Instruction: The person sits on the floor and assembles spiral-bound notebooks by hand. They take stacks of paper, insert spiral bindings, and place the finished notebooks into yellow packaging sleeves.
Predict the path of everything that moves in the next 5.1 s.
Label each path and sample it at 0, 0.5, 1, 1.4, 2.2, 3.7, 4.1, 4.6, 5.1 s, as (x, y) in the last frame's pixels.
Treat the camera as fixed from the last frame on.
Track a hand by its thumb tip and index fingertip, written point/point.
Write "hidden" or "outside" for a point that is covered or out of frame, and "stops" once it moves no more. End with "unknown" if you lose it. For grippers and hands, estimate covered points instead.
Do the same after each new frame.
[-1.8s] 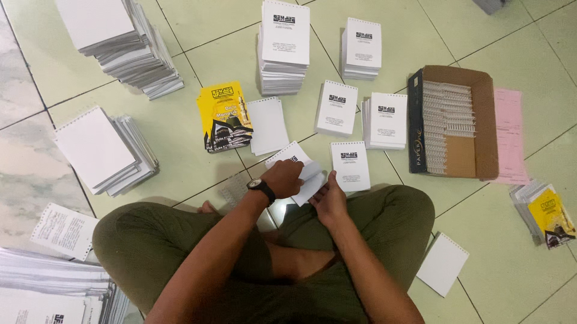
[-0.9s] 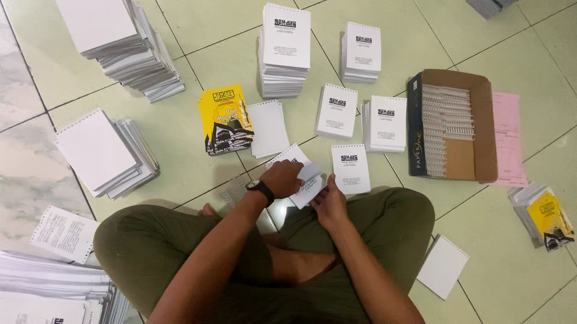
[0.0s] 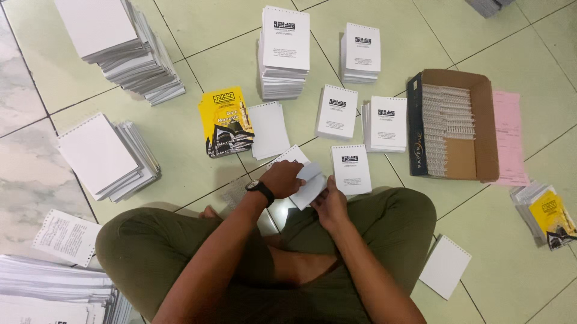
stack of white punched pages with logo: (298, 175) (298, 174) (298, 175) (298, 175) (298, 176) (298, 173) (297, 171) (295, 172) (285, 169)
left hand: (305, 182)/(301, 168) (305, 180)/(301, 167) (307, 181)/(302, 165) (307, 181)/(302, 165) (306, 181)/(303, 169) (308, 187)/(306, 175) (304, 191)/(301, 181) (297, 189)/(298, 178) (282, 194)/(284, 177)
right hand: (333, 173)/(318, 179) (334, 173)/(318, 180) (332, 174)/(318, 181) (331, 173)/(318, 181) (332, 174)/(318, 180) (325, 174)/(324, 181) (325, 185)/(325, 181) (311, 185)/(315, 178) (371, 165)/(370, 153)

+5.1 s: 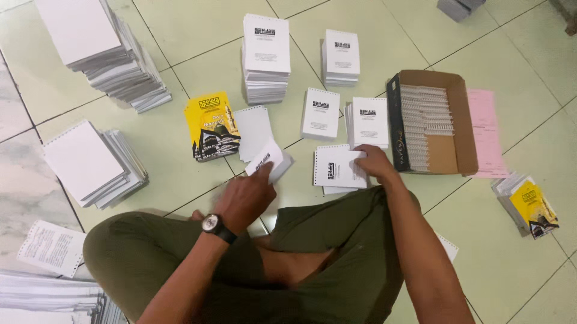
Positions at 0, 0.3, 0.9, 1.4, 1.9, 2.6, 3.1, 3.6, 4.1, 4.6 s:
stack of white punched pages with logo: (269, 162) (270, 163) (282, 171) (286, 174) (287, 176) (288, 177) (287, 178) (288, 178) (289, 177) (270, 153)
left hand: (267, 185)/(269, 170) (276, 188)/(277, 170) (292, 193)/(289, 186) (289, 185)/(287, 178) (293, 182)/(286, 176) (288, 184)/(285, 177) (286, 184)/(283, 178) (283, 187)/(281, 181) (291, 183)/(286, 180) (262, 182)/(262, 168)
right hand: (356, 160)/(354, 148) (357, 159)/(371, 148) (320, 159)/(294, 174) (320, 165)/(298, 172) (319, 171)/(300, 178) (320, 167)/(299, 175) (318, 170)/(299, 177) (319, 169)/(300, 177) (304, 178)/(305, 180) (329, 187)/(338, 172)

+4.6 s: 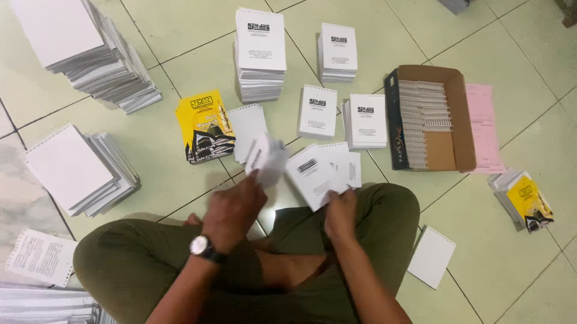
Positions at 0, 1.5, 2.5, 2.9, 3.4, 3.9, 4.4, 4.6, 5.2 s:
stack of white punched pages with logo: (266, 159) (273, 168) (272, 171) (274, 172) (216, 155) (146, 146) (152, 156) (157, 156) (173, 156)
batch of white punched pages with logo: (316, 176) (337, 170) stops
yellow printed cover: (207, 125) (207, 125) (207, 125) (207, 125) (207, 125) (201, 123) (205, 121) (195, 138) (174, 151)
left hand: (258, 189)/(257, 175) (257, 178)/(258, 165) (258, 180)/(260, 156) (261, 177)/(241, 155) (214, 161)/(196, 148) (143, 151)/(131, 148) (149, 153)/(129, 153) (164, 153)/(149, 141) (160, 149)/(164, 134)
right hand: (326, 191)/(336, 174) (286, 174)/(285, 163) (282, 180)/(279, 172) (286, 178)/(283, 172) (238, 164)/(240, 157) (216, 136)/(223, 139) (230, 126)/(235, 140) (221, 147)/(225, 158) (200, 174)/(188, 163)

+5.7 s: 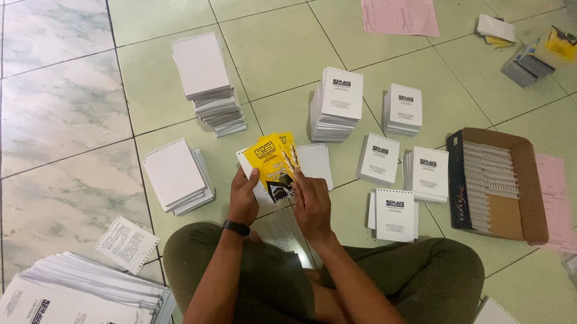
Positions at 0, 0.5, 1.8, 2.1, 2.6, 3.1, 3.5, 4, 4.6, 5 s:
stack of white punched pages with logo: (256, 177) (256, 179) (251, 170) (256, 172) (336, 197) (335, 195) (247, 156) (237, 158) (249, 161) (257, 163)
yellow printed cover: (273, 168) (271, 172) (262, 162) (257, 168) (336, 201) (336, 198) (249, 154) (235, 154) (246, 157) (254, 160)
blank white punched back cover: (315, 164) (315, 164) (315, 164) (315, 164) (315, 164) (315, 164) (315, 164) (313, 165) (315, 165) (328, 161)
left hand: (257, 167)/(262, 159) (257, 167)/(260, 157) (249, 162)/(240, 147) (254, 167)/(253, 160) (325, 201)/(315, 183) (322, 208)/(320, 194) (251, 162)/(240, 153) (240, 162)/(231, 157) (250, 164)/(244, 159) (258, 164)/(251, 154)
right hand: (294, 185)/(295, 170) (297, 184)/(294, 175) (277, 159)/(288, 149) (269, 177)/(278, 163) (342, 208)/(343, 208) (338, 212)/(338, 206) (312, 183)/(338, 173) (321, 183)/(334, 177) (328, 183)/(332, 184) (339, 182)/(348, 176)

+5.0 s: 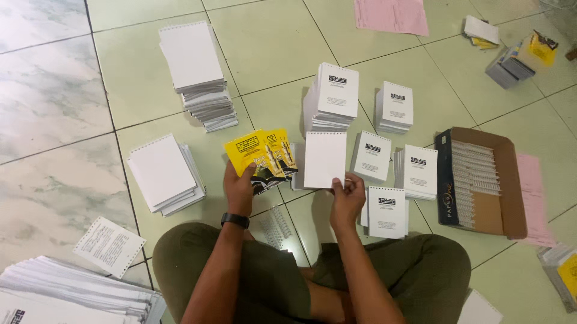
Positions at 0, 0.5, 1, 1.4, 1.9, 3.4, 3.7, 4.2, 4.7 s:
stack of white punched pages with logo: (253, 162) (279, 175) (332, 200) (329, 195) (252, 171) (291, 205) (306, 210) (345, 199) (337, 197)
blank white punched back cover: (325, 160) (280, 174) (336, 205) (334, 200) (256, 173) (294, 205) (312, 210) (351, 204) (343, 202)
white spiral binding wire: hidden hidden hidden hidden (281, 222) (341, 203) (353, 204) (363, 210) (353, 211)
left hand: (255, 163)/(246, 152) (276, 168)/(266, 155) (328, 204)/(317, 186) (322, 199)/(316, 189) (257, 170)/(232, 162) (289, 199)/(287, 183) (303, 205)/(305, 184) (334, 201)/(321, 187) (328, 202)/(322, 189)
right hand: (336, 181)/(344, 175) (290, 194)/(309, 171) (334, 210)/(334, 206) (333, 208)/(337, 207) (282, 227)/(289, 216) (341, 209)/(339, 193) (351, 206)/(350, 203) (354, 207)/(355, 202) (351, 208)/(357, 194)

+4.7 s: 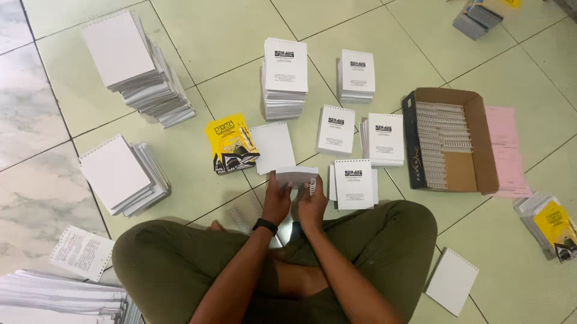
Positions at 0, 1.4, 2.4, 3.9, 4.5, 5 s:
stack of white punched pages with logo: (297, 176) (306, 204) (287, 207) (281, 201) (286, 210) (292, 215)
blank white punched back cover: (297, 179) (306, 204) (287, 207) (281, 201) (286, 210) (292, 215)
white spiral binding wire: (312, 187) (312, 176) (303, 180) (311, 182) (309, 187) (314, 195)
left hand: (288, 181)/(282, 169) (307, 201)/(308, 193) (291, 205)/(290, 184) (283, 197)/(283, 182) (287, 207)/(291, 192) (291, 212)/(298, 193)
right hand: (309, 184)/(315, 170) (310, 177)/(310, 169) (298, 183)/(303, 186) (303, 178)/(305, 183) (305, 186)/(308, 182) (300, 184)/(301, 184)

